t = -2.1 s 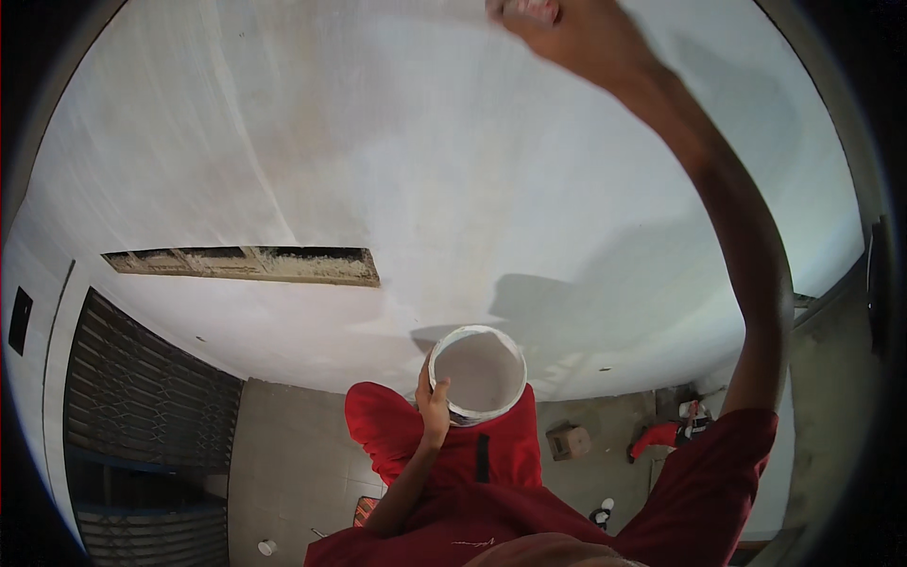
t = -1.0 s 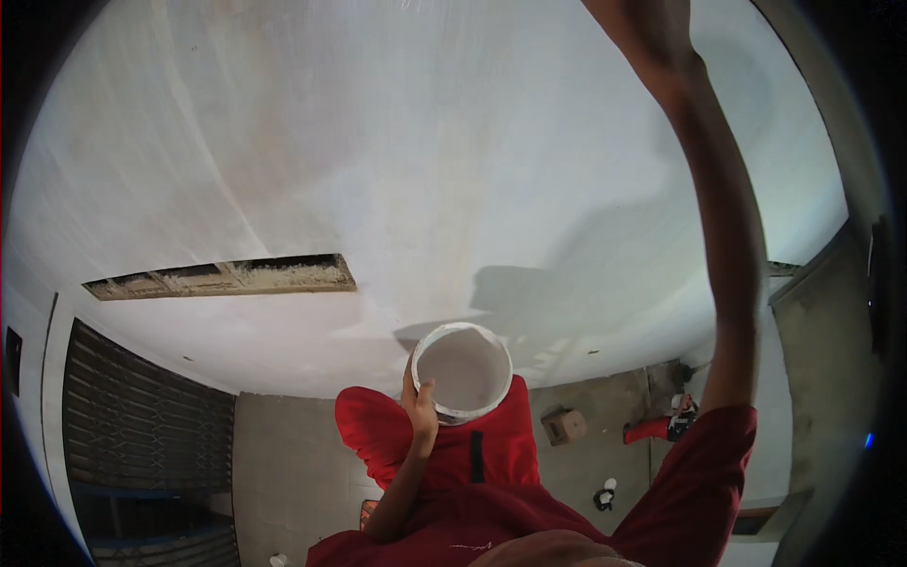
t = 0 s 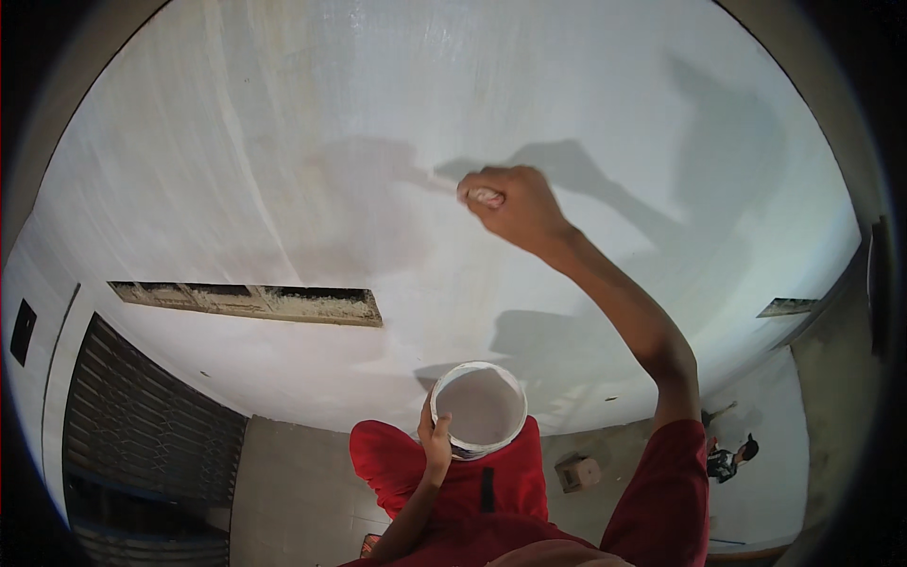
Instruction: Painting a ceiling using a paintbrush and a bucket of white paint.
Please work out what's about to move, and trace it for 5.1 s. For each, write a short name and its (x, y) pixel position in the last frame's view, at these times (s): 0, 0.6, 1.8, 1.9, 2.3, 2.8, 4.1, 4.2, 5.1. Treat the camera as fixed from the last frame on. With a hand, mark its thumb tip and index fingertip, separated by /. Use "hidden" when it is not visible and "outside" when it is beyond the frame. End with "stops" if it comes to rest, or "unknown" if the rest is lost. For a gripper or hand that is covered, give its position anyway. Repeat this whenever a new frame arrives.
wide paintbrush: (471, 193) (522, 367) (514, 373) (515, 376) (517, 372) (523, 370) (468, 403) (463, 403) (478, 399)
right hand: (474, 203)/(466, 198) (552, 362)/(554, 363) (548, 360)/(544, 361) (548, 360)/(545, 359) (551, 357)/(548, 358) (555, 357)/(551, 358) (463, 400)/(464, 395) (467, 399)/(468, 395) (484, 402)/(480, 392)

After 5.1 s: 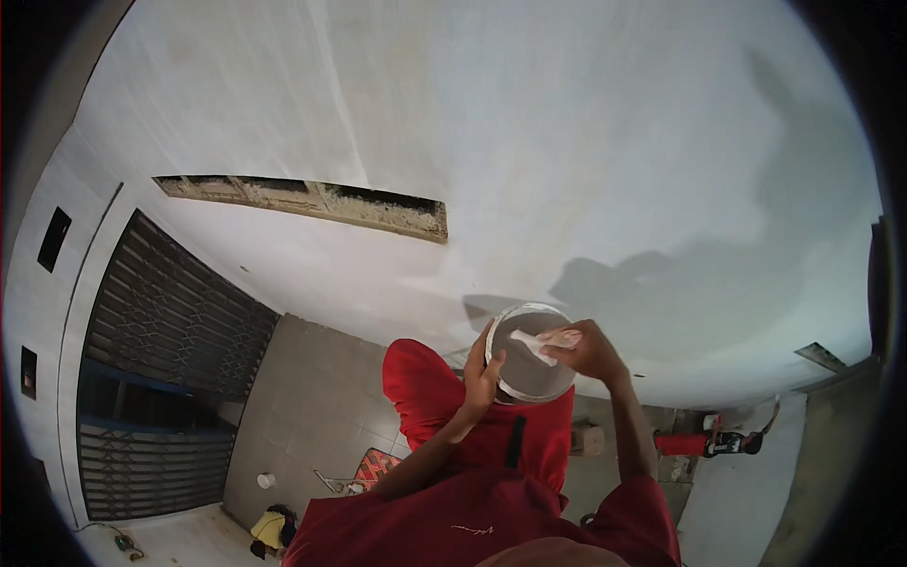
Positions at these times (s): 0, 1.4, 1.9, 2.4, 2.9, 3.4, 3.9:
wide paintbrush: (540, 343) outside outside (448, 10) (455, 22) (441, 24) outside
right hand: (547, 347)/(544, 335) outside (459, 18)/(441, 16) outside (450, 13)/(451, 11) (433, 70)/(430, 59) outside

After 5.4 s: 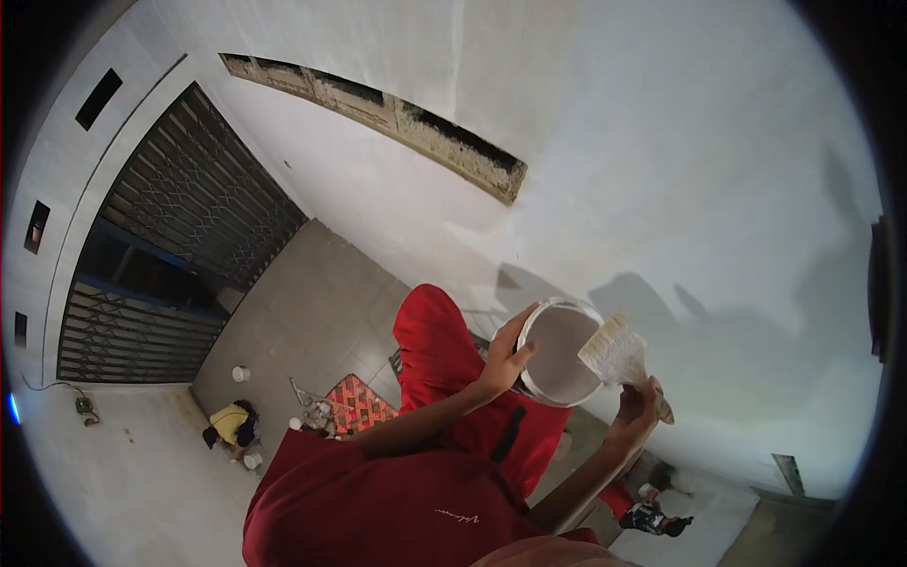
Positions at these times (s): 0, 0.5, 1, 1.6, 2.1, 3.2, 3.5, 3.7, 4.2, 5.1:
wide paintbrush: (625, 364) (604, 368) (604, 368) (605, 372) (570, 345) (547, 341) (554, 345) (582, 355) (622, 362) (647, 304)
right hand: (651, 379)/(651, 373) (635, 381)/(633, 373) (635, 381)/(632, 373) (635, 383)/(634, 377) (572, 350)/(577, 344) (551, 340)/(543, 332) (549, 349)/(549, 338) (588, 365)/(591, 355) (648, 372)/(645, 361) (661, 339)/(663, 319)

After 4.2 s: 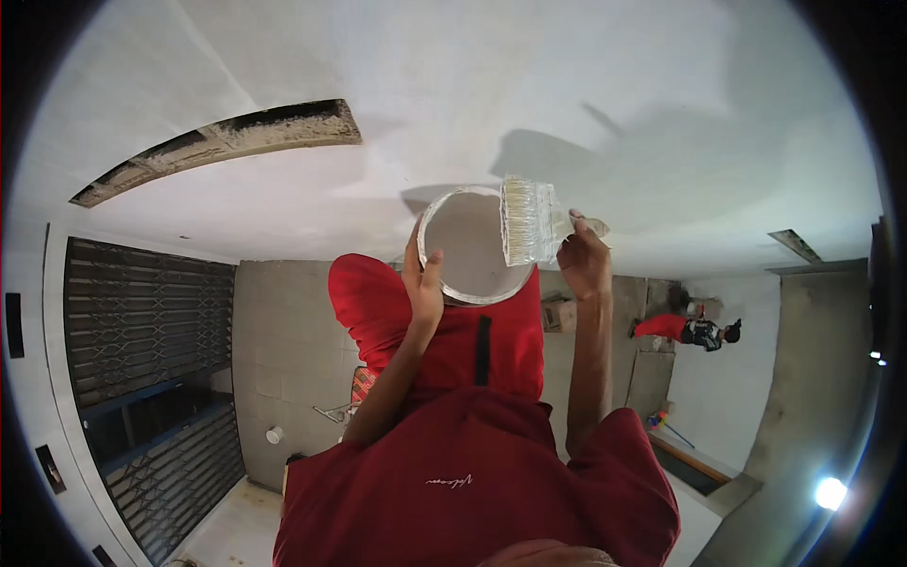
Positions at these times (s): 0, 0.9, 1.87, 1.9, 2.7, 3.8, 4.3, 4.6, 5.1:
wide paintbrush: (547, 223) (526, 154) outside (311, 17) outside (375, 50) outside (289, 12) (305, 57)
right hand: (580, 218)/(571, 209) (564, 180)/(553, 160) (322, 32)/(308, 23) (322, 48)/(311, 38) outside (382, 90)/(379, 80) outside (293, 38)/(288, 31) (320, 70)/(318, 75)

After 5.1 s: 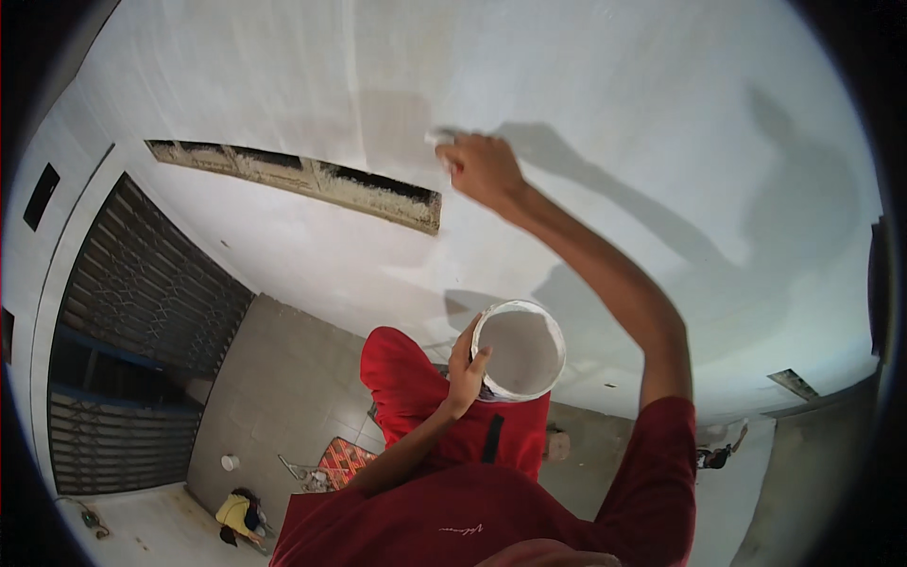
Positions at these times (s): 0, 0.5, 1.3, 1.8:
wide paintbrush: (445, 145) outside (444, 32) (434, 57)
right hand: (453, 161)/(449, 164) outside unknown

